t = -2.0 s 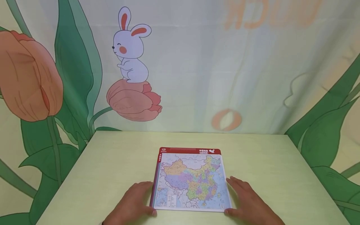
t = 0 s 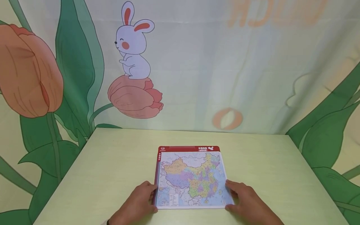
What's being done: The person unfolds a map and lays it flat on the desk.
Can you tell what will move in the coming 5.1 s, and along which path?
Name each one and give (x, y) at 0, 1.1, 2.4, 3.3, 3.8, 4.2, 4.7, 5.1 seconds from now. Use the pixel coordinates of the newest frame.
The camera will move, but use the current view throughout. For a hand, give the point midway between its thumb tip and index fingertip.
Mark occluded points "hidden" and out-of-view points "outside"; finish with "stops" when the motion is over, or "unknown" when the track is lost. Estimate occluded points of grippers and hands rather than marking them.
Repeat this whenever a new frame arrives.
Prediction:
left hand: (160, 190) (166, 200) (172, 208) (169, 198) (157, 171) (152, 161) stops
right hand: (221, 189) (223, 179) (222, 168) (219, 171) (197, 194) (185, 203) (182, 206) (181, 208)

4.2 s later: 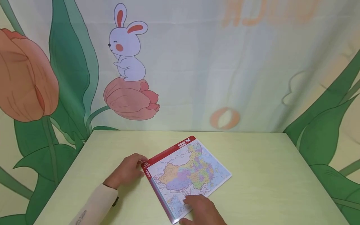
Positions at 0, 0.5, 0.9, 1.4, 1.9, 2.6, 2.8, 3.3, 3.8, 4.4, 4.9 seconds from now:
left hand: (150, 162) (150, 162) (150, 162) (151, 161) (150, 161) (149, 165) (149, 167) (149, 174) (149, 184) (151, 194) (154, 199)
right hand: (182, 204) (179, 206) (179, 209) (178, 208) (179, 208) (184, 207) (187, 207) (193, 206) (199, 201) (205, 197) (209, 195)

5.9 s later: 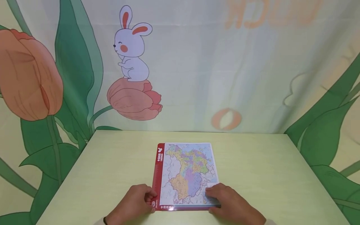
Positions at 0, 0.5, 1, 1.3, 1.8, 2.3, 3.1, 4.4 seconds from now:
left hand: (159, 195) (159, 196) (159, 195) (159, 195) (159, 196) (159, 196) (159, 195) (143, 190)
right hand: (205, 195) (186, 196) (174, 197) (173, 197) (173, 196) (177, 191) (201, 178) (232, 162)

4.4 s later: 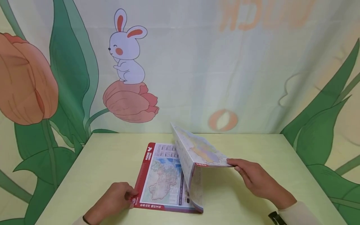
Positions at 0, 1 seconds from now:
left hand: (140, 192) (118, 192)
right hand: (228, 161) (266, 168)

